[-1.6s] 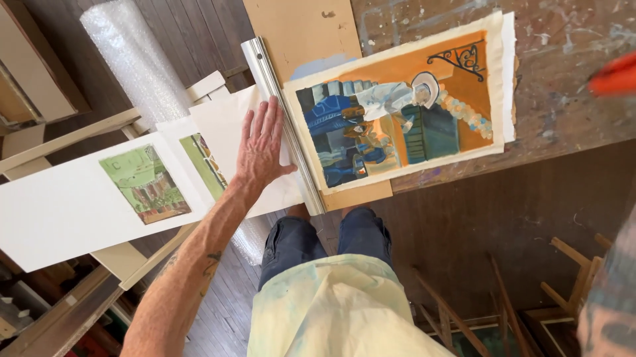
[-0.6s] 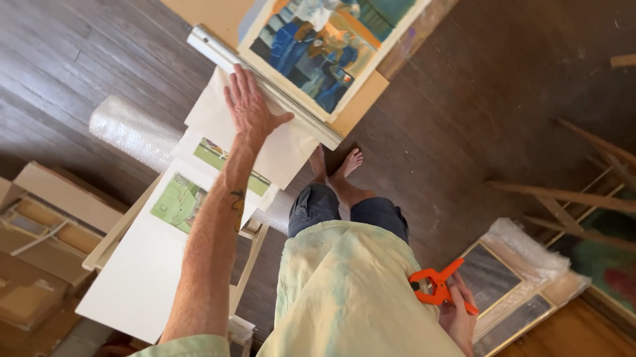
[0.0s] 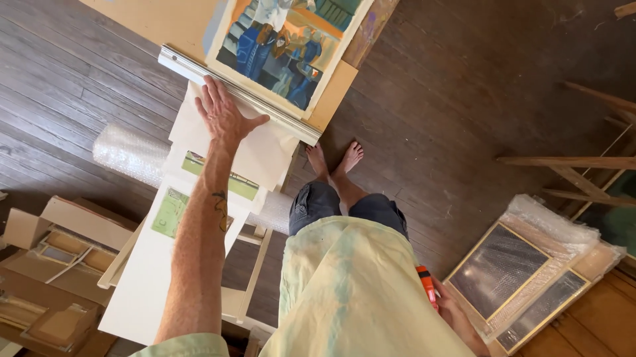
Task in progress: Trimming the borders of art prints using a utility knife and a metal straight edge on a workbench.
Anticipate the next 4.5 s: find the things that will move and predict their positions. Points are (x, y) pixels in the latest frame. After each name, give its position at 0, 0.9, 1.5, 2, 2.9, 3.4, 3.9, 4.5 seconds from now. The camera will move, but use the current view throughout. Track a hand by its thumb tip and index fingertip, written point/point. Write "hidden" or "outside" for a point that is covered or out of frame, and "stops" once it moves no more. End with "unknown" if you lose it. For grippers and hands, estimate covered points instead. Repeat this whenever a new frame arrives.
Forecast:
orange spring clamp: (427, 286) (324, 221) (327, 199) (301, 171) (299, 150) stops
right hand: (437, 304)/(427, 279) (311, 235)/(308, 230) (315, 213)/(314, 194) (289, 182)/(294, 184) (289, 158)/(296, 162) (286, 156)/(294, 156) (286, 159)/(292, 160) (284, 163)/(290, 165)

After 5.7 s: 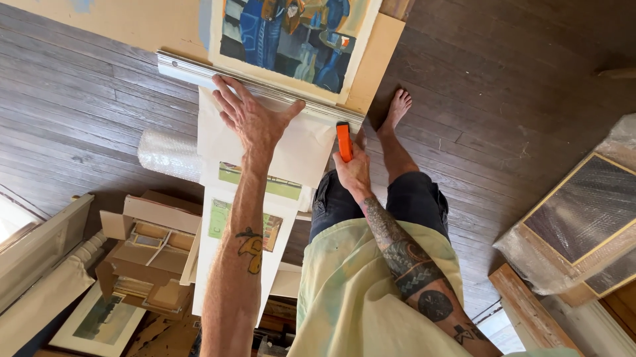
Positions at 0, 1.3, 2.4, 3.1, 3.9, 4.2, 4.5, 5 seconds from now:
orange spring clamp: hidden hidden hidden hidden hidden hidden outside (222, 73)
left hand: (307, 102)/(225, 79) (309, 101)/(225, 78) (308, 104)/(227, 78) (309, 109)/(229, 80) (287, 95)/(244, 75) (280, 79)/(240, 69) (282, 85)/(242, 71) (268, 79)/(246, 68)
right hand: (337, 155)/(341, 150) (335, 153)/(340, 155) (329, 150)/(336, 145) (324, 168)/(337, 146) unknown

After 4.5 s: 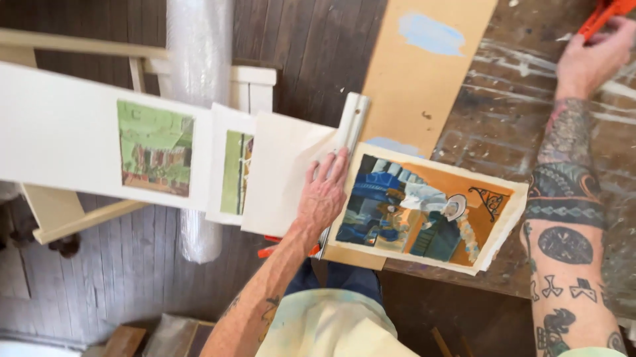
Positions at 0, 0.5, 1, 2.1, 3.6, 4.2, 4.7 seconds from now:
orange spring clamp: (606, 14) (352, 153) (335, 139) (286, 153) (292, 102) (298, 90) (314, 110)
left hand: (337, 189)/(347, 155) (343, 180)/(349, 156) (342, 181)/(341, 145) (276, 175)/(271, 160) (265, 110)/(287, 85) (282, 101)/(284, 74) (308, 122)/(291, 96)
right hand: (584, 39)/(606, 20) (351, 177)/(360, 165) (338, 173)/(349, 161) (321, 186)/(331, 163) (308, 188)/(332, 164) (300, 195)/(329, 167) (296, 194)/(328, 166)

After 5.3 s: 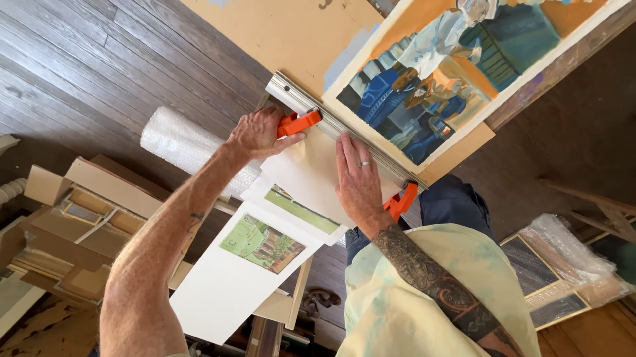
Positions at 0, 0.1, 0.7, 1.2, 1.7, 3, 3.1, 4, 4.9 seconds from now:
orange spring clamp: (297, 123) (299, 121) (296, 123) (297, 125) (299, 122) (296, 126) (298, 126) (313, 116) (281, 119)
left hand: (302, 136)/(280, 127) (303, 136)/(281, 126) (304, 143)/(281, 134) (304, 142)/(284, 133) (308, 138)/(283, 135) (308, 137)/(284, 110) (305, 123)/(277, 93) (292, 138)/(288, 127) (274, 140)/(262, 130)

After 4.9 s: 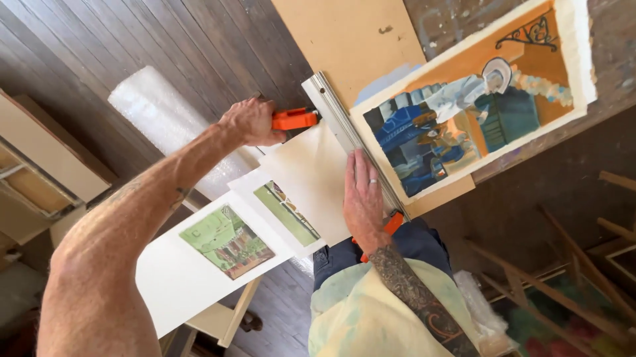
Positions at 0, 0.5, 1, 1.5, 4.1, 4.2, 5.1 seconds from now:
orange spring clamp: (293, 120) (309, 111) (311, 109) (308, 108) (312, 111) stops
left hand: (281, 138)/(269, 125) (316, 126)/(283, 122) (316, 122)/(288, 118) (312, 121)/(289, 113) (371, 181)/(344, 140) (373, 179)/(347, 136) (376, 177)/(351, 129)

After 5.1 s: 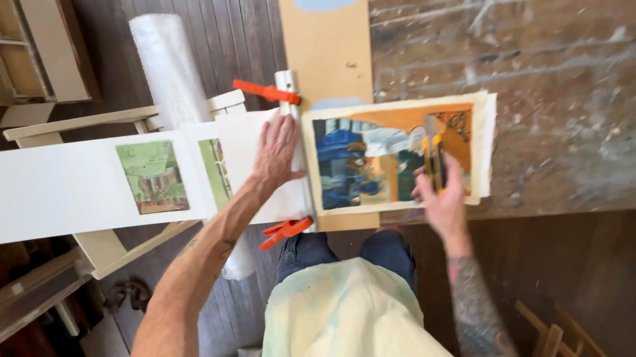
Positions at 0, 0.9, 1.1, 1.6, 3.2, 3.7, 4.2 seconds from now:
yellow and black utility knife: (433, 156) (337, 206) (328, 200) (307, 139) (311, 169) (318, 215) (325, 205)
right hand: (421, 176)/(433, 157) (331, 222)/(346, 197) (322, 215)/(336, 192) (310, 157)/(311, 131) (312, 194)/(314, 168) (321, 243)/(319, 216) (324, 230)/(327, 200)

